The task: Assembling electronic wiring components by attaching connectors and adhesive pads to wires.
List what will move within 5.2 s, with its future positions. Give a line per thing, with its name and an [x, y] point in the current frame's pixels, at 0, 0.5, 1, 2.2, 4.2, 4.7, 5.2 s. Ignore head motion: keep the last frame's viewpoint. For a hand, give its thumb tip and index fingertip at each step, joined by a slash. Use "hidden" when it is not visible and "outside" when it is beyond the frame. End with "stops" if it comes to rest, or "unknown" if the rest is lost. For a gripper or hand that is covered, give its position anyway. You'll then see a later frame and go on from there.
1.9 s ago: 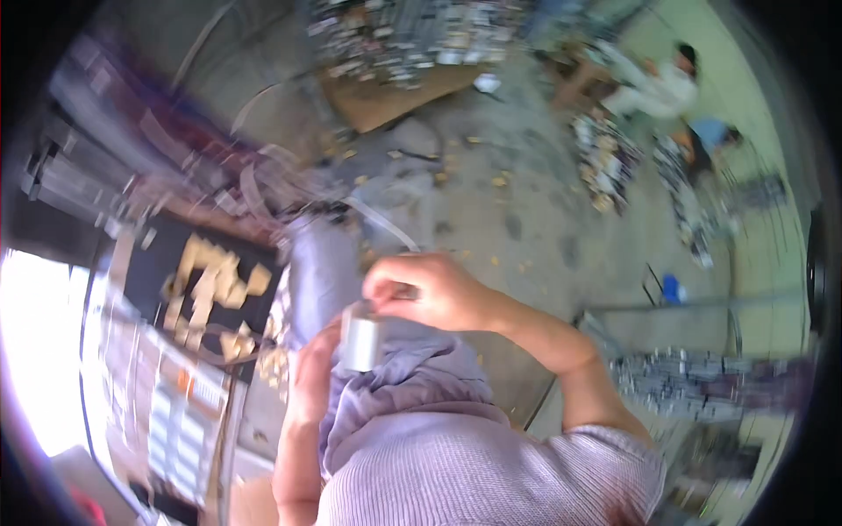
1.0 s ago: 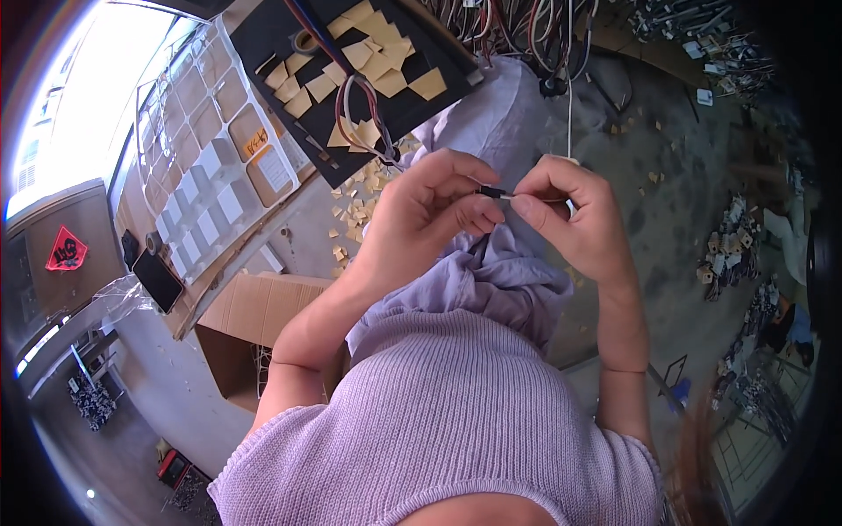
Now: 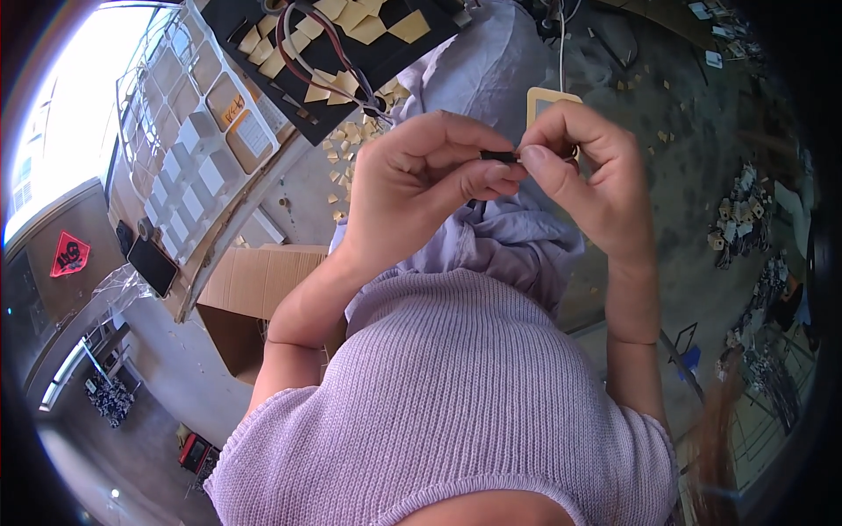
white square plastic housing with yellow adhesive rim: [550, 110] [555, 112] [581, 100] [586, 105] [566, 174] [568, 183] [586, 201]
wire harness with black connector: [518, 158] [516, 157] [509, 168] [507, 130] [576, 206] [577, 207] [594, 229]
dark tape roll: outside outside outside outside outside [351, 36] [214, 108]
black foam sheet with yellow backing pieces: [322, 42] [322, 42] [322, 42] [322, 42] [322, 42] [322, 42] [306, 69]
left hand: [497, 171]/[501, 139] [492, 166]/[494, 142] [383, 89]/[553, 132] [448, 128]/[513, 120] [540, 229]/[541, 222] [542, 237]/[543, 227] [559, 256]/[561, 246]
right hand: [529, 153]/[534, 158] [530, 156]/[538, 161] [522, 166]/[535, 162] [554, 118]/[560, 117] [397, 61]/[335, 64] [353, 51]/[331, 17] [423, 15]/[378, 27]

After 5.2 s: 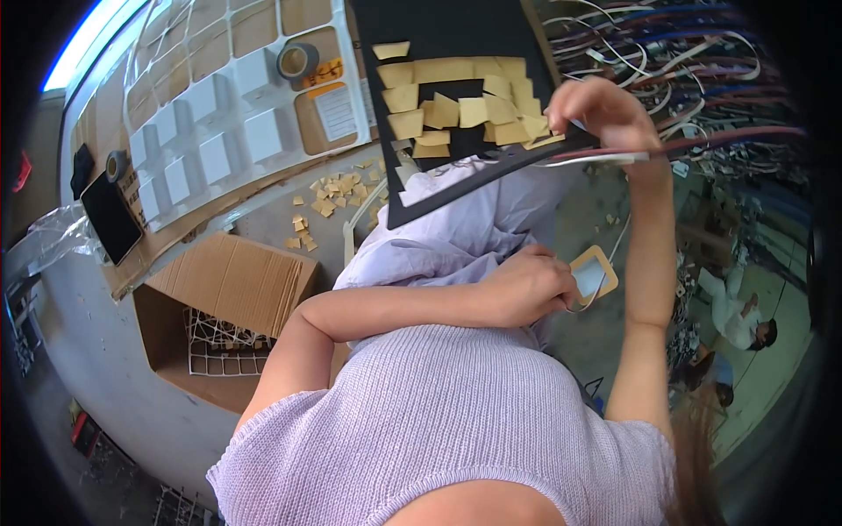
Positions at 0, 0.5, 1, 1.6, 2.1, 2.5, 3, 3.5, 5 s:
white square plastic housing with yellow adhesive rim: [591, 276] [582, 273] [585, 284] [580, 285] [577, 275] [582, 277] [584, 273] [581, 268] [584, 211]
wire harness with black connector: [592, 297] [580, 299] [583, 310] [581, 311] [579, 300] [584, 301] [586, 297] [584, 292] [590, 212]
black foam sheet with yellow backing pieces: [460, 92] [477, 96] [447, 85] [453, 75] [448, 76] [467, 100] stops
small black adhesive foam pad: hidden hidden hidden hidden hidden hidden hidden [426, 88] [573, 243]
left hand: [562, 312]/[564, 305] [552, 311]/[556, 304] [558, 322]/[558, 316] [557, 322]/[559, 316] [556, 314]/[559, 309] [558, 316]/[561, 309] [561, 311]/[562, 304] [558, 304]/[560, 299] [562, 238]/[556, 239]
right hand: [603, 138]/[563, 116] [566, 138]/[543, 127] [489, 184]/[484, 150] [472, 176]/[473, 150] [483, 162]/[466, 156] [486, 40]/[484, 34] [421, 43]/[424, 36] [449, 75]/[447, 64] [583, 241]/[580, 228]

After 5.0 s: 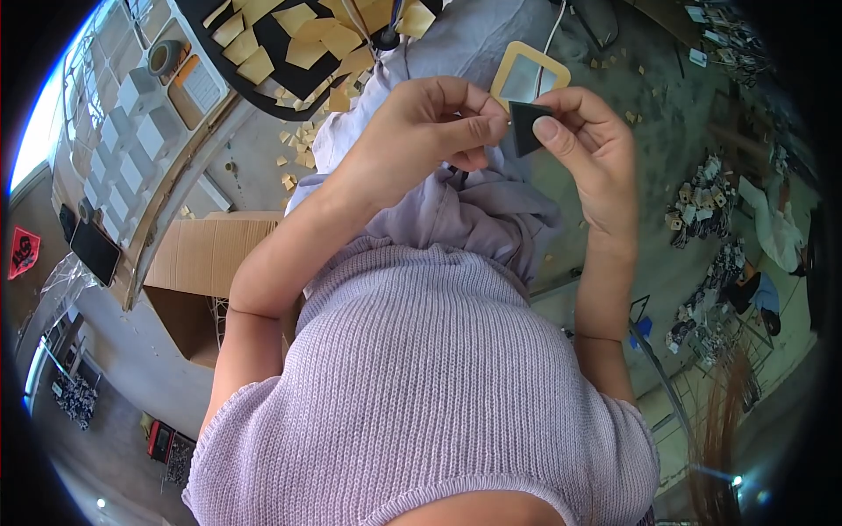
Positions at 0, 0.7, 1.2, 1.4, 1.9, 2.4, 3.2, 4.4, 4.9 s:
white square plastic housing with yellow adhesive rim: [529, 79] [516, 72] [521, 89] [515, 113] [452, 172] [403, 223] [425, 273] [435, 285] [420, 76]
wire harness with black connector: [539, 79] [496, 96] [473, 102] [472, 114] [465, 119] [453, 90] [572, 160] [482, 258] [411, 113]
small black adhesive foam pad: [529, 128] [498, 106] [484, 97] [485, 108] [472, 119] hidden hidden [461, 262] [394, 9]
left hand: [503, 123]/[501, 126] [473, 109]/[465, 102] [474, 128]/[451, 59] [469, 139]/[463, 82] [445, 138]/[447, 97] [452, 174]/[477, 150] [447, 287]/[463, 252] [463, 302]/[469, 271] [417, 42]/[430, 18]
right hand: [541, 122]/[537, 105] [500, 93]/[543, 67] [494, 122]/[526, 97] [489, 128]/[511, 100] [471, 138]/[479, 105] [420, 261]/[409, 184] [496, 245]/[477, 217] [509, 247]/[513, 245] [439, 186]/[444, 173]

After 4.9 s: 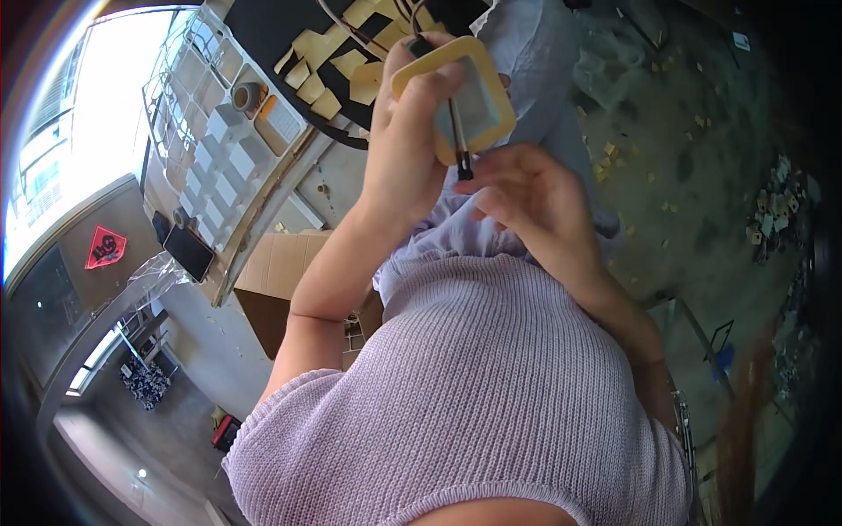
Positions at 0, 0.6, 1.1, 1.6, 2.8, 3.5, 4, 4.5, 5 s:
white square plastic housing with yellow adhesive rim: [457, 101] [464, 101] [469, 118] [488, 119] [399, 315] [345, 278] hidden hidden hidden
wire harness with black connector: [458, 134] [467, 134] [469, 146] [490, 152] [436, 172] [248, 95] stops
small black adhesive foam pad: [421, 47] [433, 50] [456, 78] [477, 86] hidden hidden hidden hidden hidden
left hand: [442, 73]/[457, 48] [457, 76]/[460, 55] [444, 78]/[487, 74] [472, 90]/[499, 84] [259, 232]/[323, 255] [186, 195]/[144, 165] [744, 112]/[733, 96] unknown
right hand: [480, 195]/[488, 185] [470, 168]/[465, 188] [471, 218]/[462, 197] [485, 216]/[482, 206] [455, 234]/[485, 198] unknown

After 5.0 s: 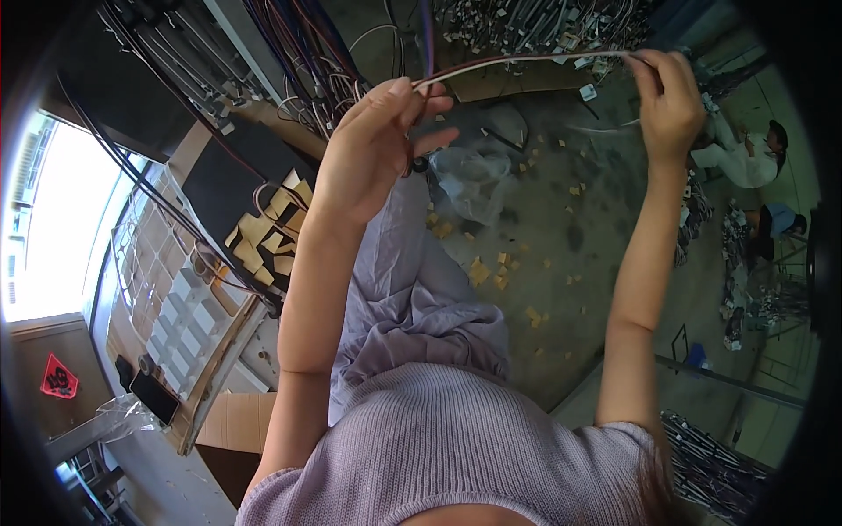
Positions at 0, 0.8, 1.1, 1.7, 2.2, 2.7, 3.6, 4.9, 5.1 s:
wire harness with black connector: [513, 59] [533, 182] [456, 217] [294, 283] [320, 275] [460, 251] [473, 214] [506, 194] [508, 195]
white square plastic housing with yellow adhesive rim: [206, 323] [206, 323] [206, 323] [217, 327] [208, 391] [300, 321] [350, 302] [373, 307] [374, 289]
left hand: [392, 82]/[423, 92] [422, 294]/[424, 294] [362, 354]/[358, 342] [192, 317]/[185, 299] [189, 320]/[177, 305] [340, 324]/[305, 310] [373, 315]/[352, 289] [378, 318]/[380, 300] [366, 307]/[369, 288]
right hand: [635, 54]/[639, 55] [516, 191]/[493, 210] [365, 358]/[332, 330] [234, 336]/[211, 310] [243, 394]/[202, 355] [338, 322]/[333, 291] [373, 283]/[365, 275] [388, 307]/[377, 268] [403, 305]/[376, 249]

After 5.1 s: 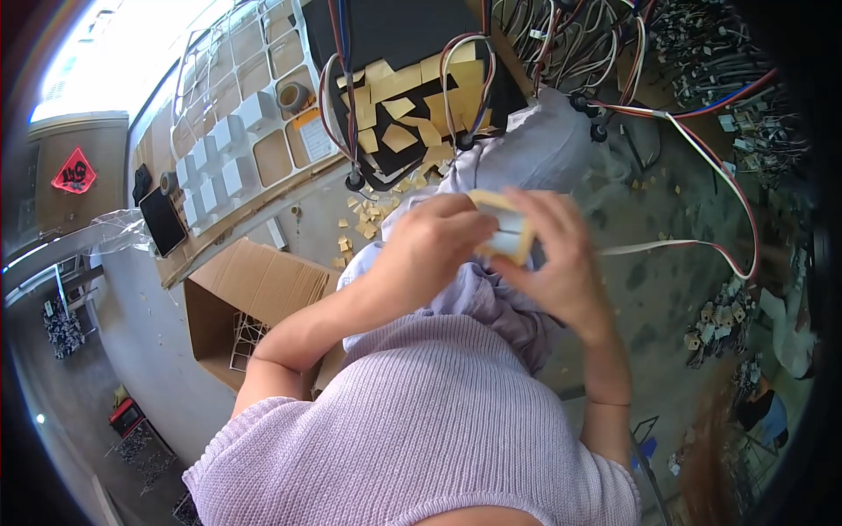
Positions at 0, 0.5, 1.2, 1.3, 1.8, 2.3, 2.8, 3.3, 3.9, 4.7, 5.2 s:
wire harness with black connector: [684, 243] [686, 223] [664, 195] [663, 206] [650, 203] [655, 201] [695, 196] [642, 200] [560, 123] [608, 127] [584, 198]
white square plastic housing with yellow adhesive rim: [501, 227] [601, 217] [574, 205] [584, 211] [564, 204] [571, 197] [613, 192] [566, 182] [501, 132] [506, 134] [511, 200]
left hand: [475, 237]/[492, 220] [489, 225]/[500, 205] [431, 159]/[543, 222] [432, 160]/[546, 222] [410, 159]/[545, 226] [468, 216]/[538, 221] [458, 238]/[532, 225] [491, 193]/[495, 183] [438, 161]/[438, 152] [440, 142]/[440, 131] [447, 210]/[444, 200]
right hand: [509, 257]/[527, 187] [529, 215]/[533, 215] [517, 243]/[523, 239] [516, 240]/[524, 236] [522, 246]/[529, 245] [527, 237]/[529, 227] [558, 230]/[566, 228] [532, 174]/[532, 160] [419, 53]/[420, 51] [458, 70]/[455, 60] [611, 182]/[606, 156]

